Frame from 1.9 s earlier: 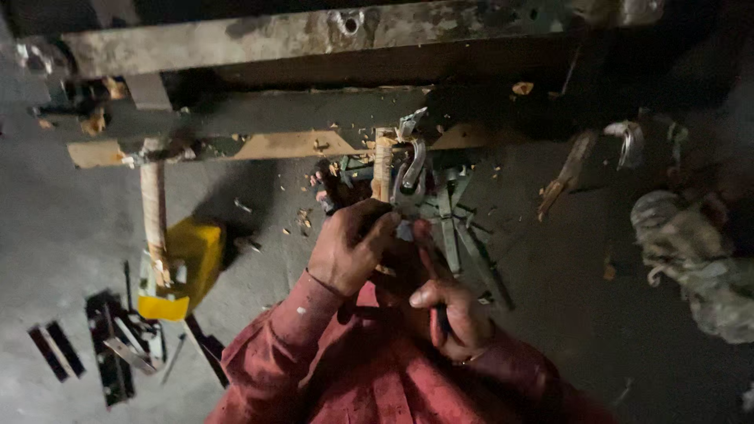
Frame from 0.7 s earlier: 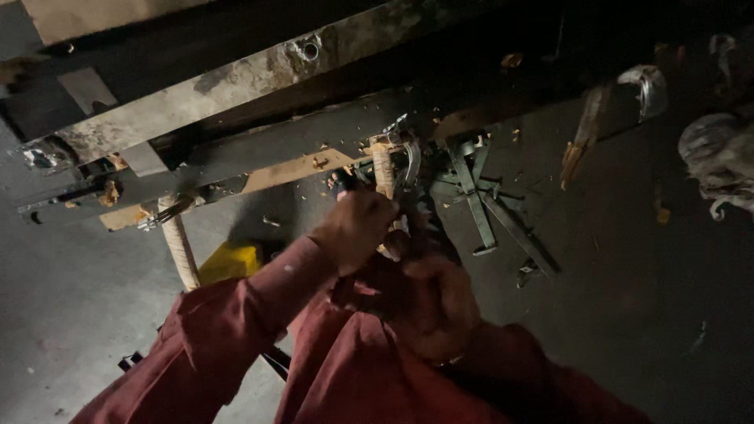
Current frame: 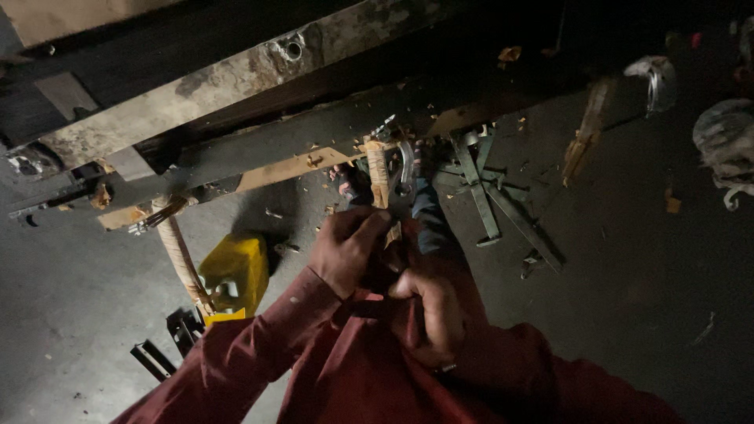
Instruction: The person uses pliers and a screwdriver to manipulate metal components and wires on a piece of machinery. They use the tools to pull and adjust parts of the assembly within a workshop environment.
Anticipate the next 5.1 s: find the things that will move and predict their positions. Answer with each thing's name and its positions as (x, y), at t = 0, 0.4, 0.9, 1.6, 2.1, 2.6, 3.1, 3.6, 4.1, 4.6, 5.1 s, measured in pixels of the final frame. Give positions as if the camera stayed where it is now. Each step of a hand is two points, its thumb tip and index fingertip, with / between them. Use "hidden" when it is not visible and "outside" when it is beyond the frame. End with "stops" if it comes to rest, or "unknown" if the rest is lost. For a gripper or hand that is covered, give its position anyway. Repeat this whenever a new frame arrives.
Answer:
red-handled pliers: (406, 259) (407, 252) (430, 232) (442, 244) (438, 193) (423, 196) (427, 202) (440, 201) (426, 194) (408, 201) (393, 203)
curved silver metal wire strips: (405, 163) (405, 163) (405, 163) (405, 163) (405, 163) (389, 145) (384, 172) (390, 176) (389, 167) (388, 156) (352, 131)
left hand: (381, 215)/(390, 219) (377, 216)/(391, 226) (393, 222)/(399, 217) (391, 235)/(398, 233) (356, 181)/(353, 167) (375, 75)/(363, 76) (362, 125)/(357, 127) (368, 122)/(372, 132) (379, 117)/(375, 122) (388, 193)/(389, 150) (378, 201)/(376, 190)
right hand: (397, 308)/(404, 288) (405, 297)/(405, 281) (454, 267)/(437, 262) (463, 282)/(451, 271) (454, 251)/(429, 231) (453, 254)/(411, 229) (458, 257)/(425, 212) (500, 256)/(490, 252) (449, 212)/(428, 217) (439, 237)/(403, 199) (413, 260)/(370, 204)

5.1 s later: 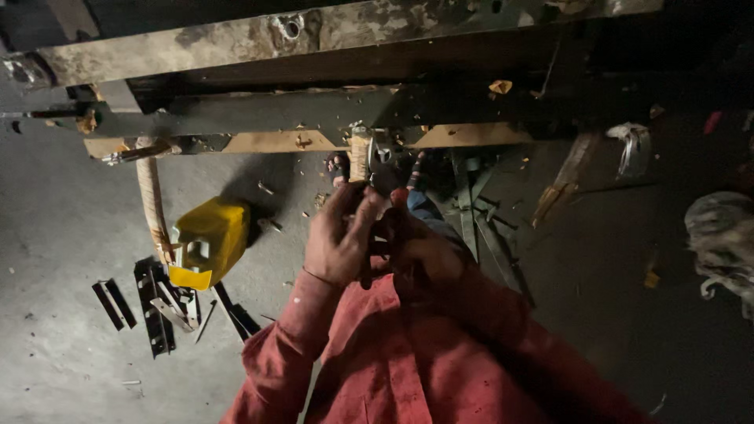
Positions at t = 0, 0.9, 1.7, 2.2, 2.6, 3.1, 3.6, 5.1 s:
red-handled pliers: (386, 203) (394, 182) (403, 172) (404, 173) (406, 174) (407, 169) (406, 170) (403, 183)
left hand: (373, 198)/(374, 188) (378, 195)/(374, 197) (388, 185)/(403, 193) (390, 180)/(407, 207) (396, 180)/(405, 213) (399, 176)/(399, 209) (397, 175)/(398, 212) (394, 189)/(415, 203)
right hand: (392, 261)/(365, 199) (413, 229)/(408, 208) (428, 190)/(426, 210) (424, 195)/(425, 212) (421, 197)/(418, 215) (414, 193)/(409, 213) (403, 196)/(399, 220) (410, 194)/(403, 230)

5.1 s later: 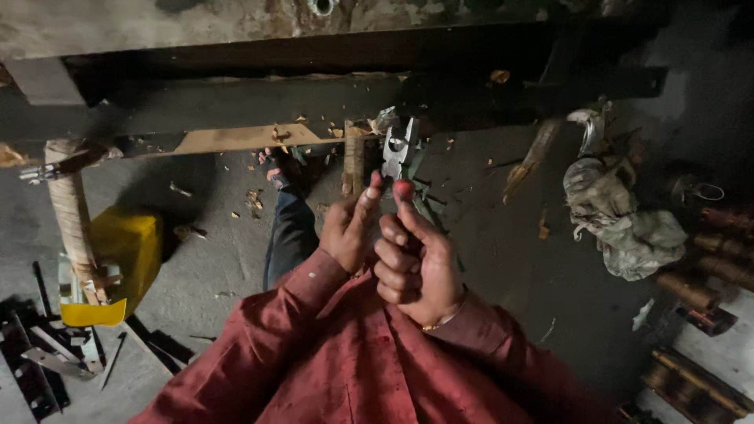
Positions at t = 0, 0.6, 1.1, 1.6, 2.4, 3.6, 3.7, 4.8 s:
red-handled pliers: (390, 188) (389, 186) (389, 187) (383, 222) (480, 236) (427, 215) (431, 219) (420, 206)
curved silver metal wire strips: (390, 127) (390, 127) (390, 127) (390, 127) (374, 146) (358, 128) (362, 128) (364, 119)
left hand: (373, 193)/(390, 204) (372, 187)/(387, 210) (370, 202)/(376, 215) (354, 245)/(356, 251) (366, 149)/(366, 140) (352, 143)/(353, 144) (351, 149)/(360, 158) (362, 153)/(359, 153)
right hand: (410, 205)/(405, 243) (400, 208)/(394, 239) (412, 208)/(415, 237) (399, 266)/(402, 278) (462, 296)/(469, 276) (438, 262)/(430, 254) (440, 268)/(434, 260) (432, 245)/(419, 224)

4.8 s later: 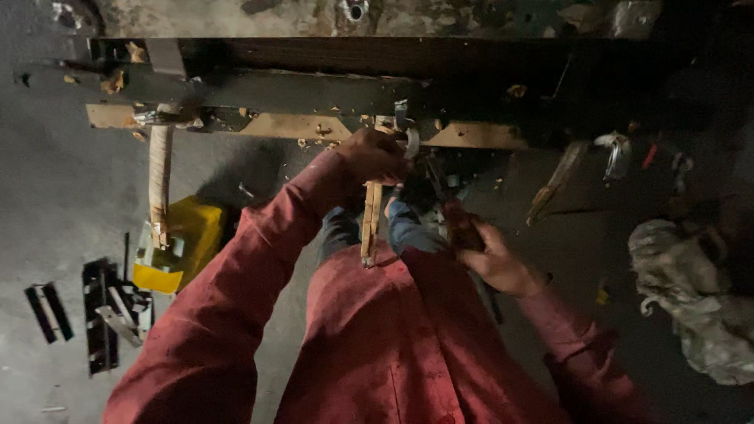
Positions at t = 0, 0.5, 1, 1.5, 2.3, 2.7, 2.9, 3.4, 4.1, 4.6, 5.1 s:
red-handled pliers: (451, 212) (456, 189) (454, 176) (443, 155) (465, 187) (457, 185) (450, 191) (441, 199) (426, 199) (419, 219) (422, 222)
curved silver metal wire strips: (411, 141) (430, 132) (436, 132) (436, 126) (429, 141) (424, 140) (423, 141) (406, 145) (403, 136) (397, 154) (403, 154)
left hand: (404, 164)/(401, 165) (406, 149)/(410, 168) (409, 153)/(420, 170) (410, 151)/(425, 167) (414, 169)/(410, 174) (411, 164)/(413, 173) (411, 164)/(408, 168) (392, 162)/(403, 176) (390, 164)/(386, 166) (340, 199)/(361, 208) (274, 247)/(295, 257)
right hand: (459, 251)/(449, 230) (473, 238)/(463, 230) (483, 220)/(475, 216) (478, 187)/(479, 185) (502, 231)/(490, 219) (479, 232)/(472, 220) (472, 239)/(458, 223) (458, 245)/(439, 222) (425, 247)/(414, 226) (428, 265)/(419, 252) (423, 267)/(419, 243)

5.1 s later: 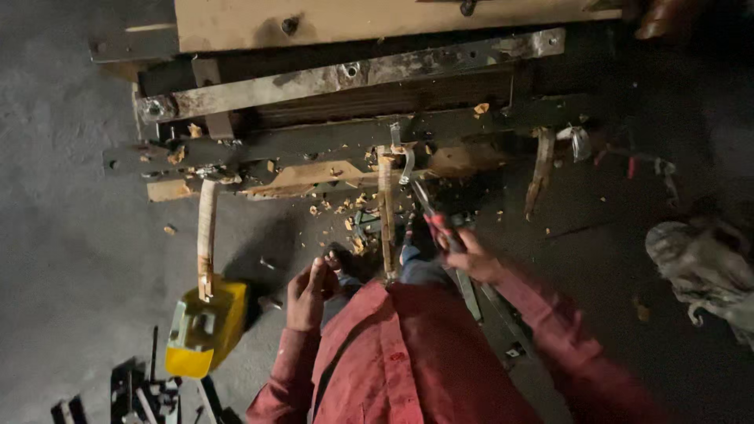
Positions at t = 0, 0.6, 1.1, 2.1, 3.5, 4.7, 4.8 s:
red-handled pliers: (436, 221) (454, 235) (446, 230) (396, 195) (408, 209) (412, 190) (411, 192)
left hand: (318, 259)/(336, 269) (373, 214)/(377, 215) (387, 199)/(388, 205) (381, 208)/(386, 198) (398, 224)/(392, 213) (404, 208)/(399, 196) (405, 211)/(400, 198)
right hand: (446, 259)/(438, 240) (459, 283)/(457, 233) (445, 280)/(445, 254) (386, 244)/(385, 220) (404, 250)/(398, 210) (407, 252)/(421, 245) (414, 247)/(421, 248)

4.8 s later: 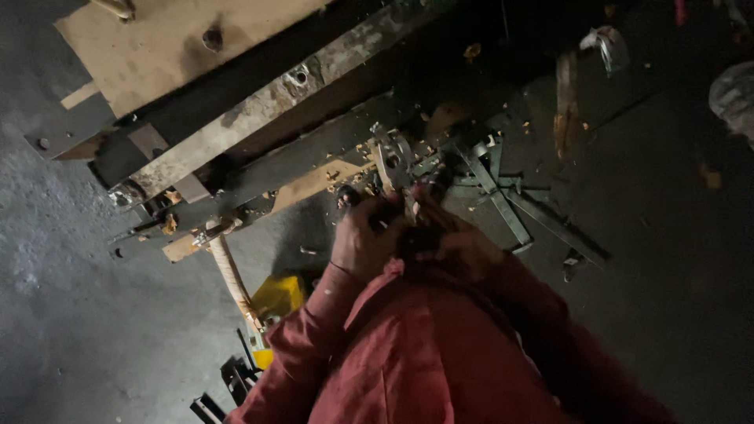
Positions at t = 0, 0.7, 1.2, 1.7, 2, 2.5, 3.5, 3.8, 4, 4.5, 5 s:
red-handled pliers: (405, 196) (405, 193) (404, 192) (394, 186) (401, 187) (395, 193) (392, 198) (389, 201) (390, 206) (395, 208) (398, 213)
left hand: (406, 220)/(397, 203) (402, 203)/(396, 202) (401, 199)/(396, 198) (393, 194)/(393, 197) (398, 199)/(399, 202) (385, 197)/(400, 214) (373, 201)/(386, 231) (370, 205)/(385, 229) (373, 213)/(387, 223) (379, 207)/(398, 216) (384, 220)/(399, 234)
right hand: (427, 257)/(434, 255) (445, 246)/(417, 192) (431, 241)/(413, 187) (416, 211)/(409, 204) (433, 208)/(413, 201) (420, 208)/(409, 218) (417, 208)/(417, 230) (416, 212)/(412, 234) (415, 214)/(414, 234) (422, 214)/(417, 223) (424, 220)/(420, 226)

